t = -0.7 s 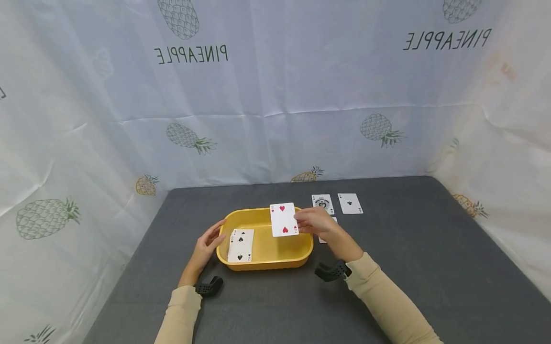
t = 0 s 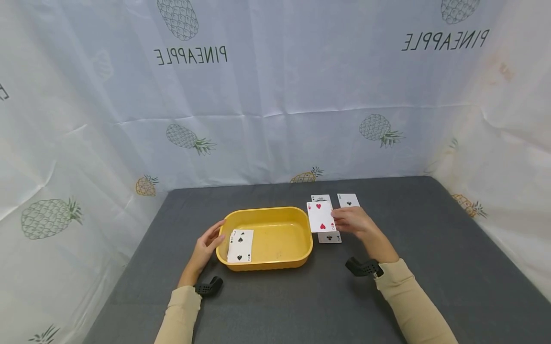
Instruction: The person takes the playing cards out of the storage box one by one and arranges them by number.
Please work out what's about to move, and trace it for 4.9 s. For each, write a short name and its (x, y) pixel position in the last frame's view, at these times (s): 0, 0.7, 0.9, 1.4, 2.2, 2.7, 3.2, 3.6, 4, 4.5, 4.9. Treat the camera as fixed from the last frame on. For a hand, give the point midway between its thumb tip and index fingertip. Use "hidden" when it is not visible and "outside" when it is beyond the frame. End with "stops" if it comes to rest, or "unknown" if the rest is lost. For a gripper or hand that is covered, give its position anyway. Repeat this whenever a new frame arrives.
two of hearts card: (321, 216) (347, 221) (352, 225) (356, 228) stops
right hand: (332, 216) (356, 223) (362, 226) (367, 229) (370, 229) (356, 230) (337, 227) (321, 225) (302, 230) (284, 238) (269, 244)

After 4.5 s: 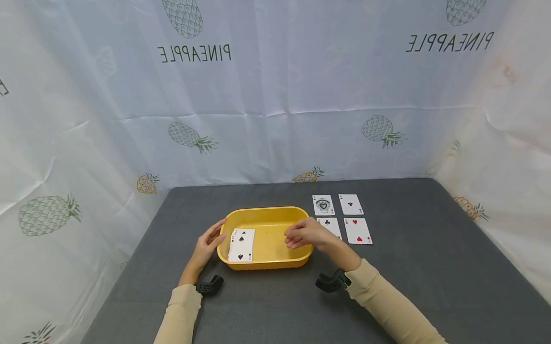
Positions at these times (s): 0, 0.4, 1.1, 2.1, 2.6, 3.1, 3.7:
two of spades card: (241, 247) (241, 247) (241, 247) (239, 245) (239, 245) (239, 240) (254, 230)
right hand: (285, 238) (270, 244) (254, 249) (245, 249) (246, 247) (246, 244) (261, 231)

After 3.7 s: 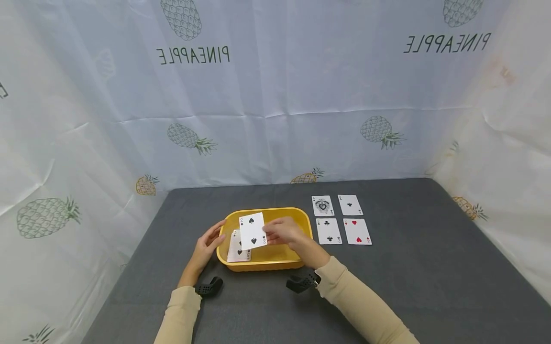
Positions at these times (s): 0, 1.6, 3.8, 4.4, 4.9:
two of spades card: (253, 231) (339, 214) (389, 229) stops
right hand: (261, 232) (352, 216) (409, 234) (400, 227) (369, 218)

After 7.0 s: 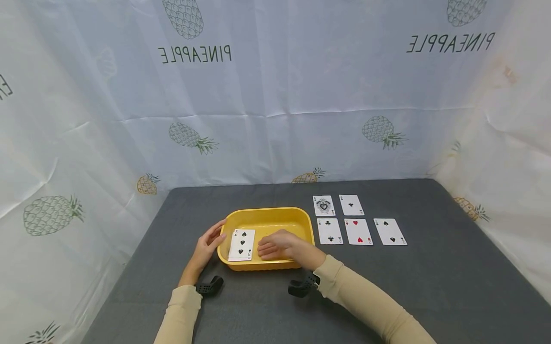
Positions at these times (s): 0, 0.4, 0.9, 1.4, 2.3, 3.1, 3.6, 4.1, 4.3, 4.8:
three of spades card: (242, 245) (242, 245) (240, 242) (240, 241) (248, 234) (302, 244) (331, 262) (336, 270) stops
right hand: (257, 246) (252, 244) (247, 245) (242, 245) (256, 240) (313, 251) (342, 269) (349, 277) stops

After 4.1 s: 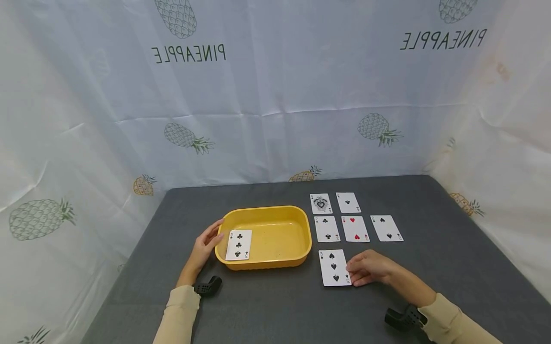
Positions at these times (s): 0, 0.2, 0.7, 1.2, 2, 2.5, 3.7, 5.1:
right hand: (346, 275) (346, 276) (348, 277) (349, 275) (322, 254) (292, 243) (254, 242) (245, 243)

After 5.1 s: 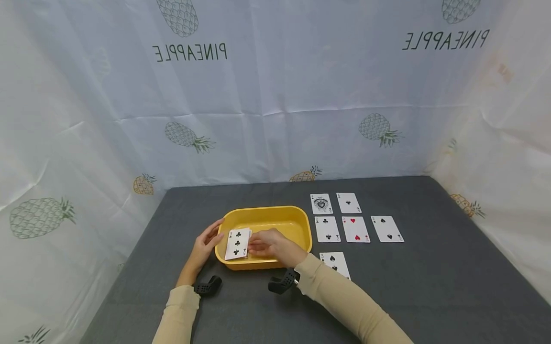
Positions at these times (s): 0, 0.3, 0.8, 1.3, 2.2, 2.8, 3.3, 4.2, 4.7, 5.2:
three of clubs card: (237, 244) (236, 243) (236, 244) (238, 243) (244, 235) (259, 229) (280, 228) (322, 236) (341, 244) (365, 258)
right hand: (246, 243) (242, 244) (241, 246) (244, 245) (251, 240) (269, 235) (291, 233) (330, 242) (352, 250) (377, 266)

